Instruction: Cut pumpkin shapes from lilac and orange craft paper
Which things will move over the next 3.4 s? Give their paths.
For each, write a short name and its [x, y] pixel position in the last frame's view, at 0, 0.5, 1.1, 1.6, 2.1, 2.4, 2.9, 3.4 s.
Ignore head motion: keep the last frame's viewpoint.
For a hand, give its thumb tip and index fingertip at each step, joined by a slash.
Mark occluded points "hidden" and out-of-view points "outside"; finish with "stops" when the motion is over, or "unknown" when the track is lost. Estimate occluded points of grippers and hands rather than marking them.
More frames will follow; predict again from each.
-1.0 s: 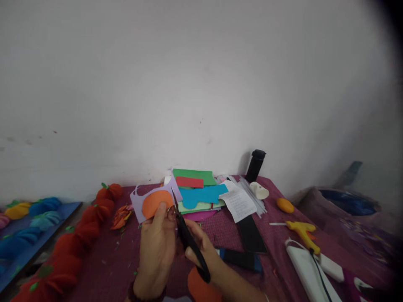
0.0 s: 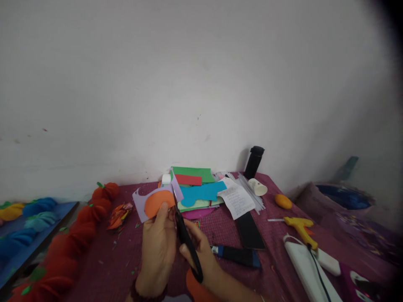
black-handled scissors: [183, 233] [185, 232] [194, 234] [207, 232] [210, 233] [210, 234] [211, 236] [216, 242]
folded orange paper template: hidden [158, 202] [163, 202] [178, 207] [181, 209] [182, 210] [182, 211] [183, 215]
jagged lilac paper piece: hidden [159, 188] [164, 189] [175, 194] [175, 195] [174, 195] [175, 194] [177, 196]
right hand: [177, 250]/[176, 223] [177, 252]/[176, 227] [196, 256]/[186, 233] [216, 257]/[197, 233] [219, 255]/[200, 234] [219, 255]/[202, 238] [219, 259]/[201, 236] [219, 265]/[205, 241]

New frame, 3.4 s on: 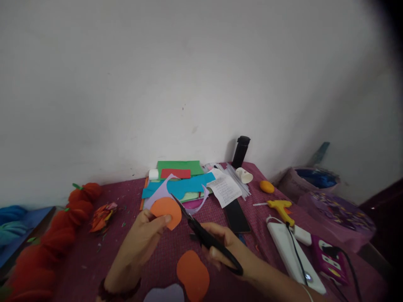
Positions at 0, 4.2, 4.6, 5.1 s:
black-handled scissors: [203, 233] hidden outside outside
folded orange paper template: [167, 211] outside outside [203, 301]
jagged lilac paper piece: [161, 192] [207, 287] [207, 288] outside
left hand: [175, 215]/[172, 213] outside outside outside

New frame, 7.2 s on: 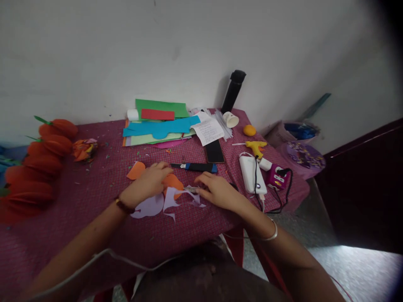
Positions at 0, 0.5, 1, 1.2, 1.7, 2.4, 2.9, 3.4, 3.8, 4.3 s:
jagged lilac paper piece: [175, 196] [181, 189] [175, 159] [190, 158] [186, 148] [182, 136] [183, 140] [183, 144] [183, 146] [183, 150]
left hand: [167, 182]/[174, 174] [183, 195]/[188, 176] [169, 142]/[170, 161] [193, 157]/[191, 169] [199, 160]/[204, 164] [166, 150]/[173, 153] [169, 142]/[170, 143] [181, 161]/[192, 152] [164, 150]/[168, 152] [165, 149]/[165, 153]
right hand: [198, 191]/[196, 185] [185, 190]/[178, 191] [180, 154]/[173, 159] [189, 151]/[177, 156] [195, 155]/[191, 152] [188, 129]/[188, 136] [182, 138]/[182, 141] unknown

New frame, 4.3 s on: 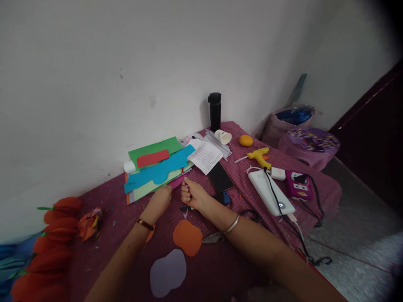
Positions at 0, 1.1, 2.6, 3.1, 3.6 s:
left hand: [170, 193]/[172, 196] [195, 214]/[198, 214] [153, 204]/[152, 208] [199, 229]/[202, 234] [196, 226]/[199, 231]
right hand: [184, 178]/[185, 184] [189, 169]/[192, 180] [183, 174]/[186, 186] stops

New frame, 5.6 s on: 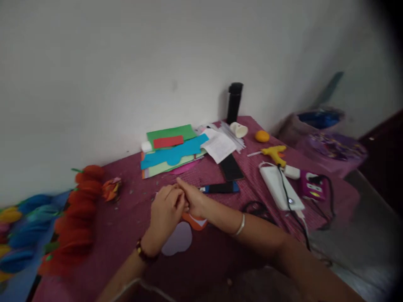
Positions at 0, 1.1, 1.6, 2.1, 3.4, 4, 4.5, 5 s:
left hand: [182, 194]/[185, 197] [143, 192]/[146, 194] [151, 193]/[153, 196] [148, 186]/[150, 189] [145, 179]/[147, 181] [153, 178]/[155, 180] [167, 186]/[172, 181] [146, 205]/[150, 207]

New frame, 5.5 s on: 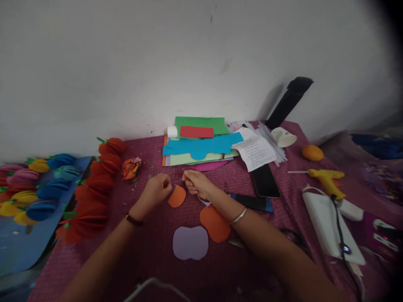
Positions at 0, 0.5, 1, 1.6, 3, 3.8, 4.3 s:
left hand: [169, 183]/[170, 187] [160, 196]/[165, 192] [154, 209]/[154, 215] [187, 171]/[188, 177] outside outside outside
right hand: [183, 170]/[184, 179] [180, 171]/[190, 182] [181, 170]/[189, 182] [191, 162]/[188, 177] [183, 172]/[189, 181] stops

